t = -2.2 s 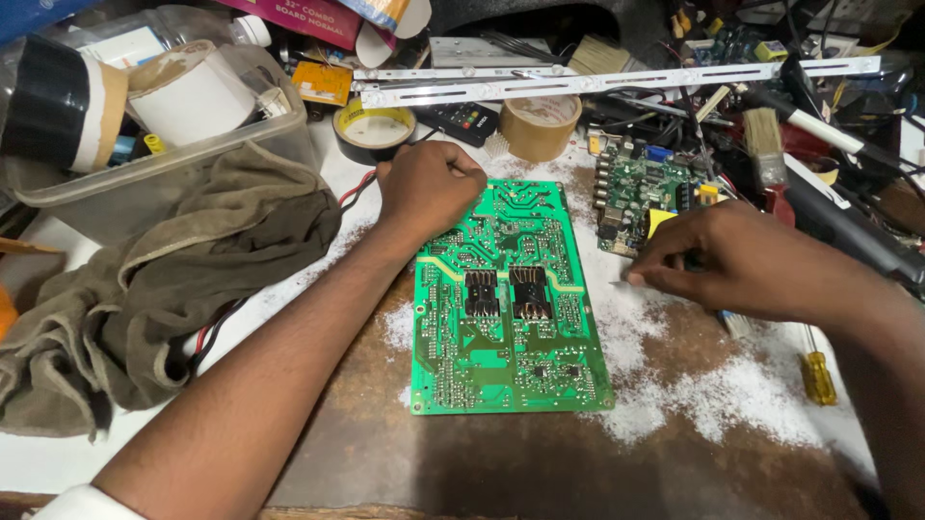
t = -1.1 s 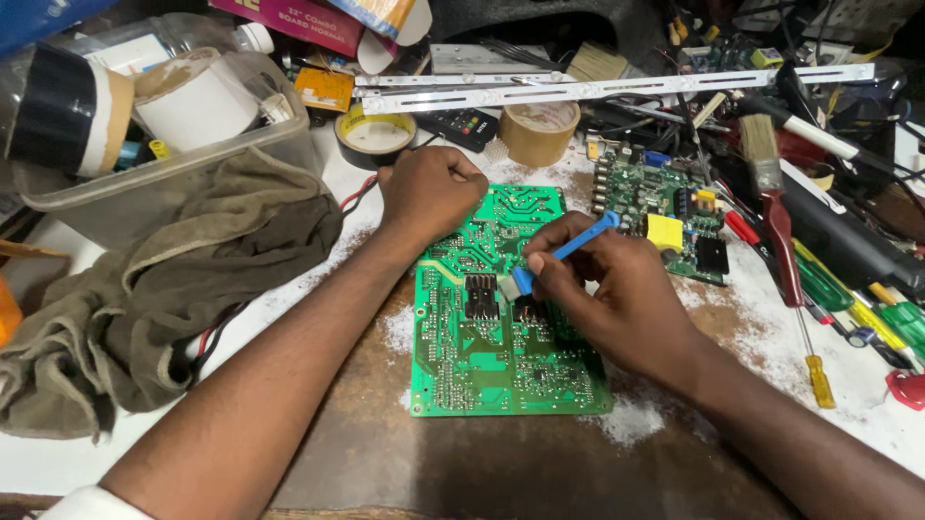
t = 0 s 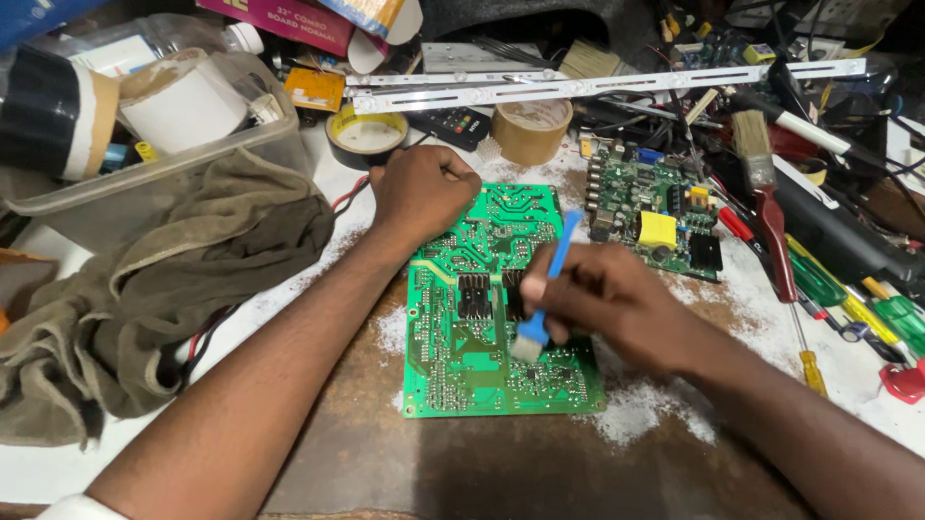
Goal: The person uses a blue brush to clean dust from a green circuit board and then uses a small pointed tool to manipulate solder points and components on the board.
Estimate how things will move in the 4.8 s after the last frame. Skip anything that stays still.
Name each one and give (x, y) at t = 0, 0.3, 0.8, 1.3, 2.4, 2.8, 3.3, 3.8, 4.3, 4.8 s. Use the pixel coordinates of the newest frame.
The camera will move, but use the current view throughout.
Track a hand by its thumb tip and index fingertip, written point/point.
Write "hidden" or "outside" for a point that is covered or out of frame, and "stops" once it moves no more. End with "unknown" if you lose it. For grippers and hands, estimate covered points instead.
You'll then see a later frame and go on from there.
small blue brush: (549, 286) (551, 280) (606, 292) (680, 289) stops
small pointed tool with reddish handle: (644, 297) (644, 297) (644, 297) (644, 297) (581, 274) (530, 286) (548, 288) (543, 283) (544, 292) (545, 293)
right hand: (530, 286)/(526, 307) (530, 299)/(536, 325) (596, 306)/(616, 335) (657, 267)/(680, 264) (558, 280)/(561, 260) (530, 294)/(528, 283) (526, 303)/(521, 292) (523, 303)/(518, 296) (525, 309)/(523, 301) (523, 312)/(521, 305)

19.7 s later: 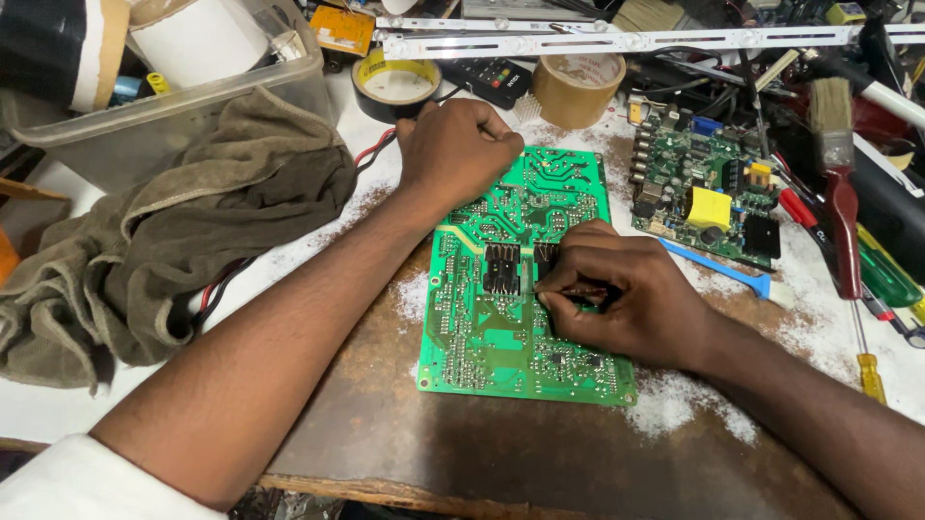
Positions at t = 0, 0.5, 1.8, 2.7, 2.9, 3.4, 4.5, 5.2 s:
left hand: (515, 146)/(501, 152) (515, 147)/(502, 153) (511, 146)/(501, 150) (522, 146)/(501, 158) (552, 172)/(514, 152) (580, 189)/(564, 149) (536, 157)/(549, 151) (536, 153)/(548, 152)

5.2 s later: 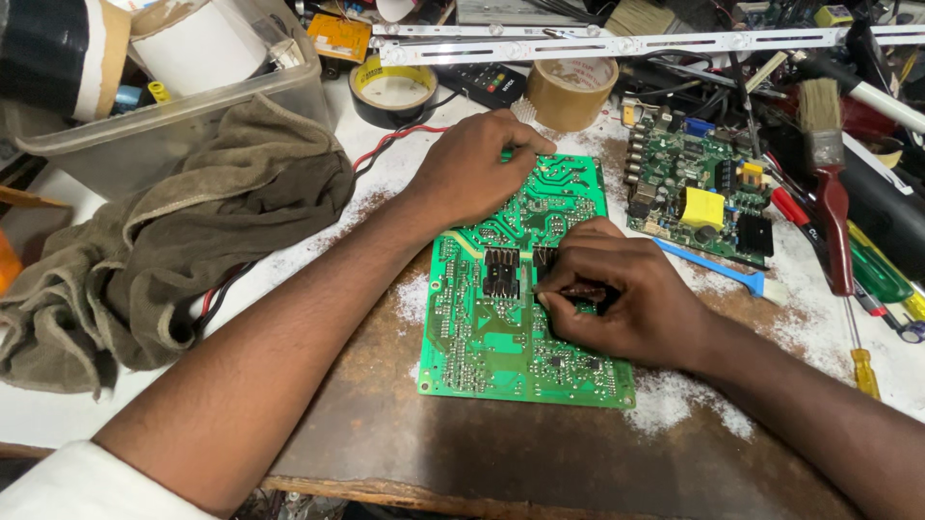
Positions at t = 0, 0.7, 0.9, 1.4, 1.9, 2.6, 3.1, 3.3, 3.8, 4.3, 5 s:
small pointed tool with reddish handle: (572, 290) (570, 296) (573, 293) (573, 287) (573, 294) (573, 294) (571, 296) (576, 277) (571, 257) (598, 254) (571, 257)
right hand: (544, 305)/(552, 299) (544, 310)/(551, 303) (544, 308)/(551, 300) (547, 307)/(552, 298) (549, 302)/(554, 295) (548, 310)/(553, 302) (544, 304)/(550, 300) (554, 291)/(552, 283) (576, 266)/(562, 242) (579, 275)/(572, 248) (576, 271)/(566, 254)

